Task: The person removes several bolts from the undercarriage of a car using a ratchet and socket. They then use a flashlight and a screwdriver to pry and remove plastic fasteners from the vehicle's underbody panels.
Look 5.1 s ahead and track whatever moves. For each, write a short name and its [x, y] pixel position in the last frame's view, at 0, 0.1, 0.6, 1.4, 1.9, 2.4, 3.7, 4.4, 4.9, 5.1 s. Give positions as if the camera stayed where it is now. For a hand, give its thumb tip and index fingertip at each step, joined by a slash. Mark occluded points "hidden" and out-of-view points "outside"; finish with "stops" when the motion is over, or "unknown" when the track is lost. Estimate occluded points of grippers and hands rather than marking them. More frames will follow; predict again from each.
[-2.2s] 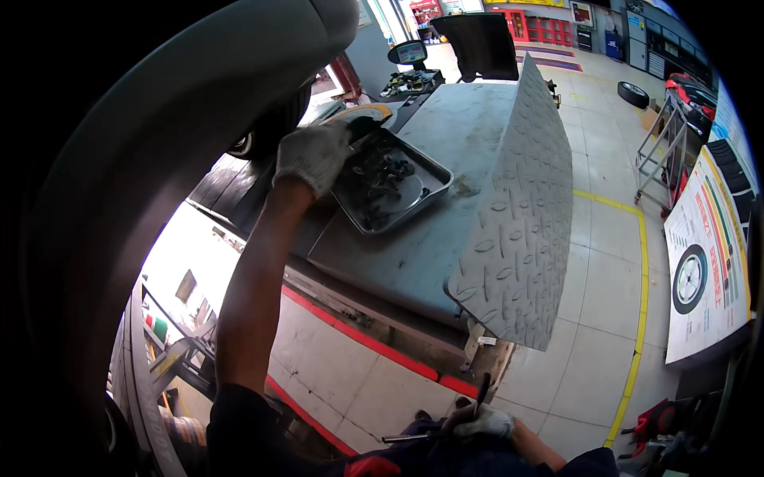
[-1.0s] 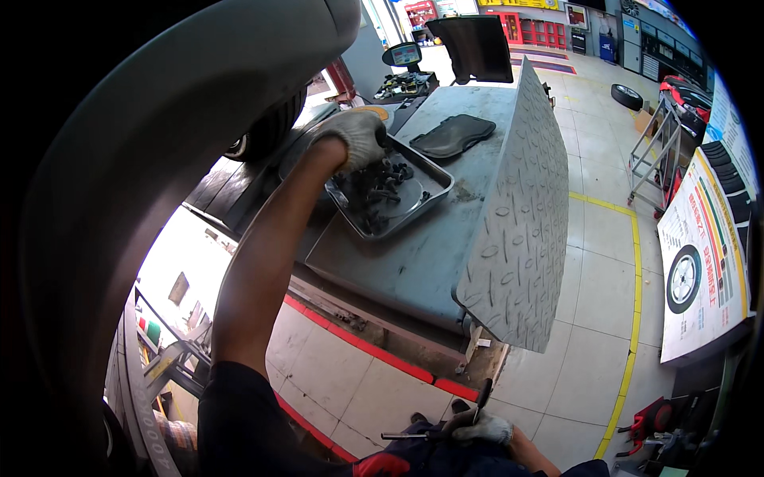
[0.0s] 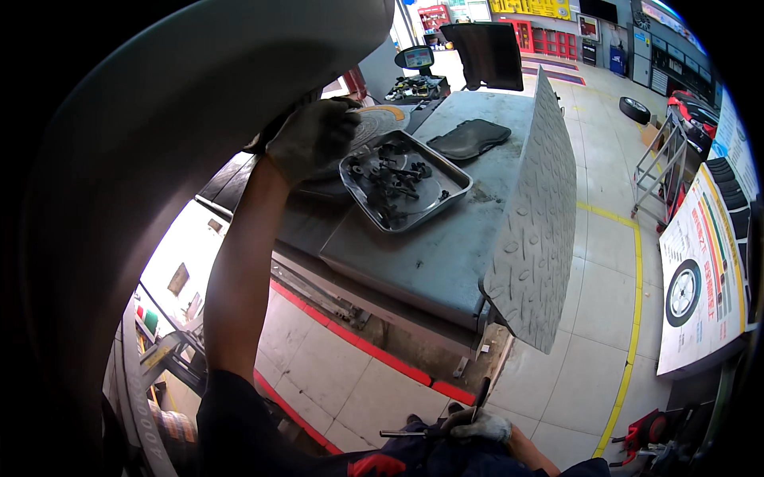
socket wrench with black grip and swivel handle: [442, 429] [442, 429] [438, 433] [438, 430] [438, 430] [438, 429] [437, 424] [442, 417] [410, 377] [367, 382]
left hand: [346, 104]/[358, 114] [358, 130]/[365, 134] [400, 187]/[393, 172] [370, 135]/[373, 151] [416, 175]/[394, 172] [422, 177]/[397, 178] [356, 131]/[364, 153] [371, 171]/[370, 173] [281, 318]/[299, 304] [264, 336]/[287, 318]
right hand: [452, 432]/[445, 431] [452, 432]/[445, 431] [450, 434]/[443, 434] [451, 431]/[445, 432] [451, 432]/[444, 432] [448, 431]/[443, 432] [447, 425]/[441, 425] [450, 417]/[442, 416] [408, 390]/[402, 378] [373, 400]/[372, 377]

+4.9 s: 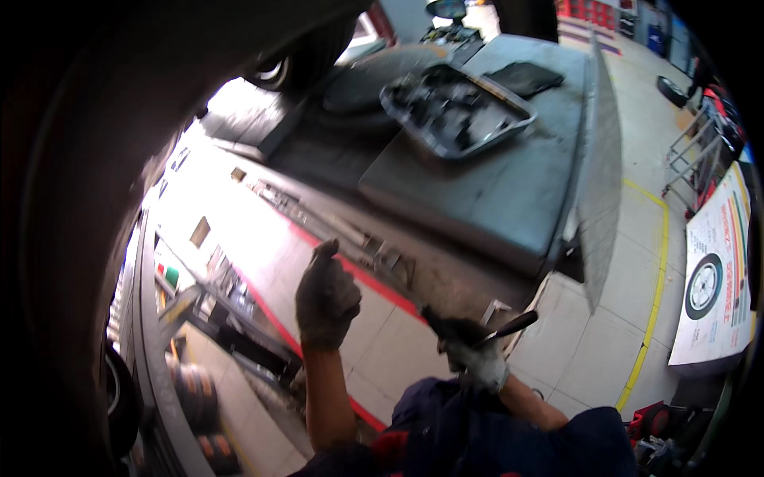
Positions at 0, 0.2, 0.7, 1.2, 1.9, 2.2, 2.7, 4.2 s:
socket wrench with black grip and swivel handle: [448, 329] [404, 332] [331, 359] [275, 343] [200, 315] [171, 314] [167, 277] [178, 216]
small metal bolt: hidden [319, 279] [261, 315] [226, 318] [154, 319] [132, 319] [131, 266] hidden
left hand: [313, 258]/[336, 242] [294, 278]/[322, 257] [256, 318]/[272, 298] [224, 322]/[235, 307] [160, 323]/[166, 322] [132, 315]/[131, 324] [136, 261]/[129, 277] [151, 179]/[158, 184]
right hand: [445, 344]/[439, 330] [409, 353]/[408, 327] [348, 373]/[340, 360] [288, 356]/[285, 351] [212, 325]/[204, 317] [182, 316]/[172, 317] [181, 278]/[169, 287] [187, 214]/[172, 225]

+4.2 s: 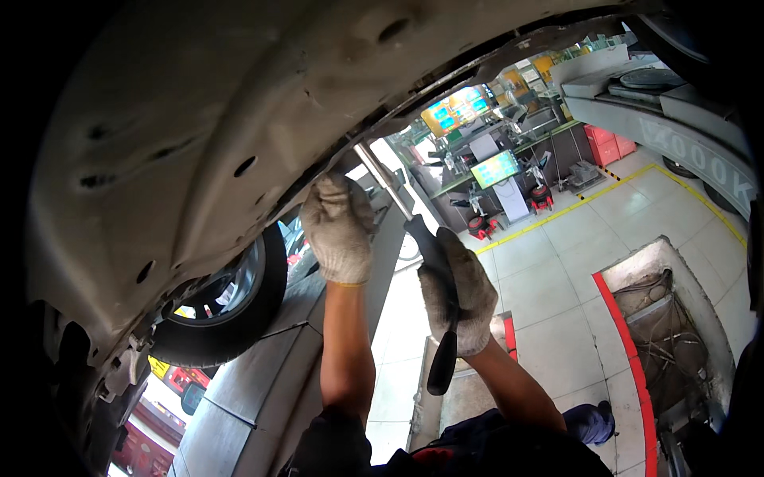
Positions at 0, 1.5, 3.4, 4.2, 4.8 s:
socket wrench with black grip and swivel handle: [429, 248] [427, 246] [435, 249] [444, 250] [556, 175]
left hand: [326, 171]/[347, 185] [376, 132]/[390, 156] [366, 138]/[381, 168] [379, 144]/[401, 172] [540, 57]/[544, 110]
right hand: [426, 272]/[447, 231] [455, 231]/[424, 278] [438, 281]/[435, 262] [445, 282]/[454, 249] [537, 208]/[565, 180]

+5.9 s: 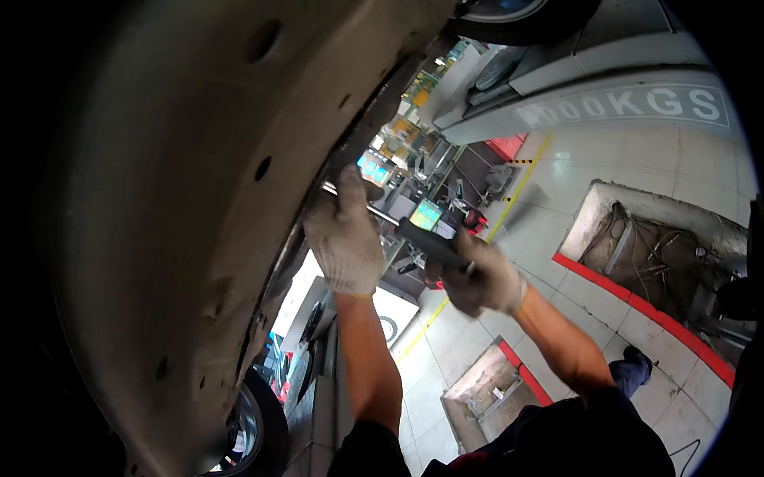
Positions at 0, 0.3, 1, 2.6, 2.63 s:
socket wrench with black grip and swivel handle: [430, 243] [428, 246] [472, 355] [340, 401] [339, 401]
left hand: [346, 174]/[365, 189] [342, 174]/[358, 193] [423, 382]/[424, 372] [255, 374]/[258, 359] [253, 374]/[257, 358]
right hand: [457, 258]/[436, 270] [436, 278]/[437, 235] [478, 358]/[473, 356] [347, 390]/[350, 374] [346, 391]/[349, 375]

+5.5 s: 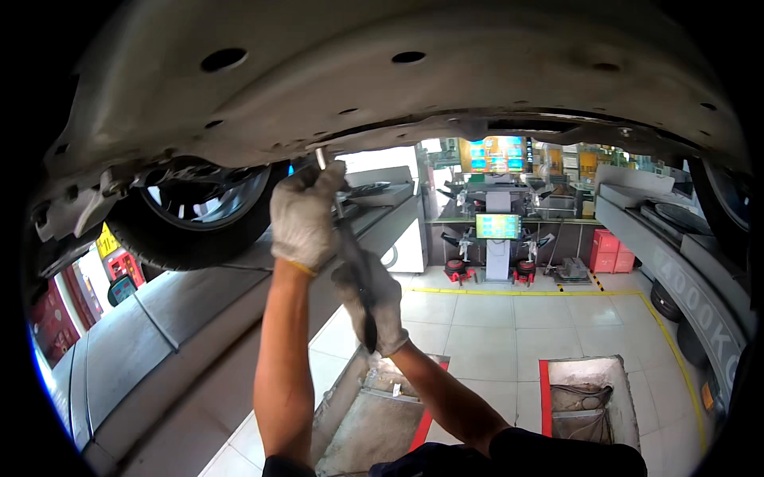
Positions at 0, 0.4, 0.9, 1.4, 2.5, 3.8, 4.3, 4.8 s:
socket wrench with black grip and swivel handle: [351, 250] [338, 254] [348, 249] [357, 251] [595, 249] [595, 253] [597, 253] [593, 263]
left hand: [331, 169]/[333, 188] [334, 167]/[329, 179] [341, 162]/[331, 179] [342, 158]/[338, 169] [612, 145]/[592, 168] [602, 140]/[594, 158] [607, 139]/[599, 155] [611, 145]/[601, 173]
right hand: [367, 258]/[339, 280] [353, 270]/[326, 283] [364, 264]/[327, 289] [350, 276]/[357, 258] [590, 326]/[585, 276] [561, 289]/[594, 238] [570, 285]/[617, 246] [567, 332]/[586, 294]

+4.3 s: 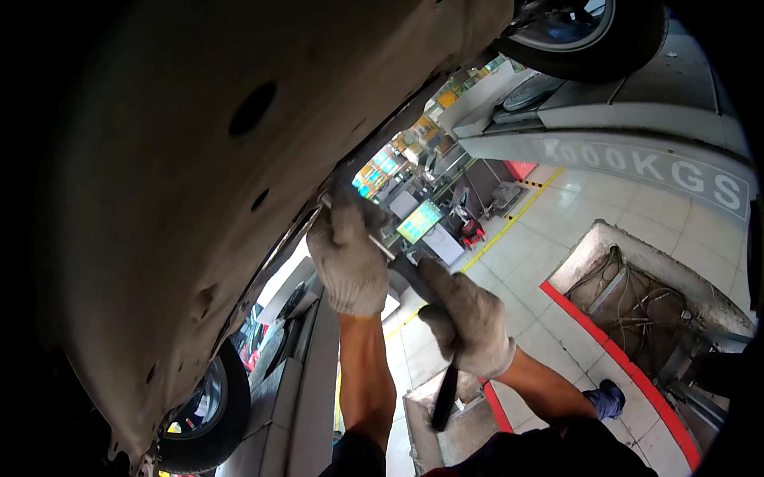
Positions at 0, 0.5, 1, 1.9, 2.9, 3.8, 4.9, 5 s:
socket wrench with black grip and swivel handle: [414, 279] [421, 285] [419, 277] [429, 276] [432, 271] [429, 264] [526, 347] [558, 336]
left hand: [347, 188]/[361, 197] [353, 190]/[373, 210] [351, 197]/[363, 186] [348, 173]/[373, 198] [375, 187]/[395, 198] [376, 173]/[390, 184] [492, 316]/[510, 316] [505, 327]/[518, 321]
right hand: [422, 310]/[427, 257] [450, 342]/[451, 296] [429, 304]/[435, 262] [430, 312]/[445, 291] [442, 296]/[429, 302] [439, 300]/[428, 289] [541, 357]/[535, 347] [568, 344]/[560, 342]

